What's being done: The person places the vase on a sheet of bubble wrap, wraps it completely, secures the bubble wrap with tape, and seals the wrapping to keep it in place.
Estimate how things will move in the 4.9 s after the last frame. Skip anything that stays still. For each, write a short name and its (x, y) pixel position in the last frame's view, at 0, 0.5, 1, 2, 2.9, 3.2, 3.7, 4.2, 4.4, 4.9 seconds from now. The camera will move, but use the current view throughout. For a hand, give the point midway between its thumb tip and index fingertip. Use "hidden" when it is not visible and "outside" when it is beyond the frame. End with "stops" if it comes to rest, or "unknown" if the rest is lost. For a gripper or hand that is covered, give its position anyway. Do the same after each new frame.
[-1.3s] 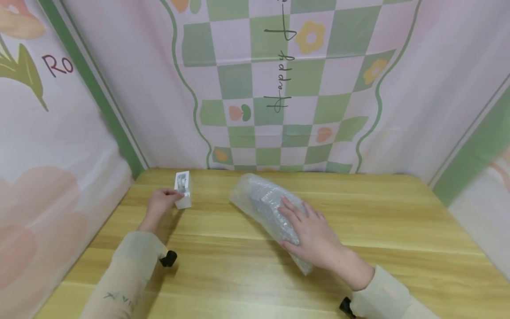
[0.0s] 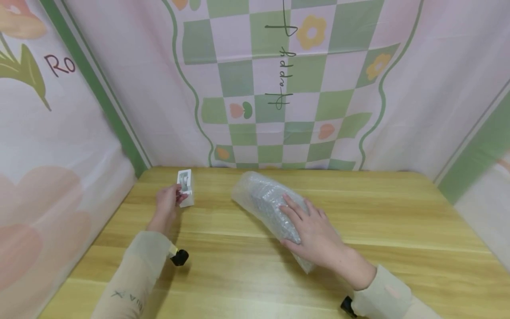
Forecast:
small piece of clear tape: hidden hidden (184, 195) (185, 196) (185, 197) (186, 197) (208, 200) (244, 196) (255, 196) (271, 202)
left hand: (192, 186) (193, 190) (199, 198) (199, 198) (199, 200) (204, 201) (222, 199) (256, 200) (267, 201) (282, 206)

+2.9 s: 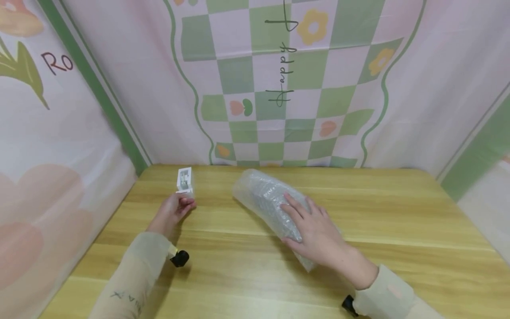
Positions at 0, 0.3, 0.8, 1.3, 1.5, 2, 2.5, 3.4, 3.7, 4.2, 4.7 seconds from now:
small piece of clear tape: (186, 195) (187, 196) (209, 198) (245, 195) (256, 194) (272, 200) (273, 203) (271, 203) (271, 204) (274, 202) hidden
left hand: (199, 198) (205, 200) (222, 198) (256, 198) (267, 199) (283, 204) (282, 208) (278, 209) (279, 211) (281, 205) (290, 203)

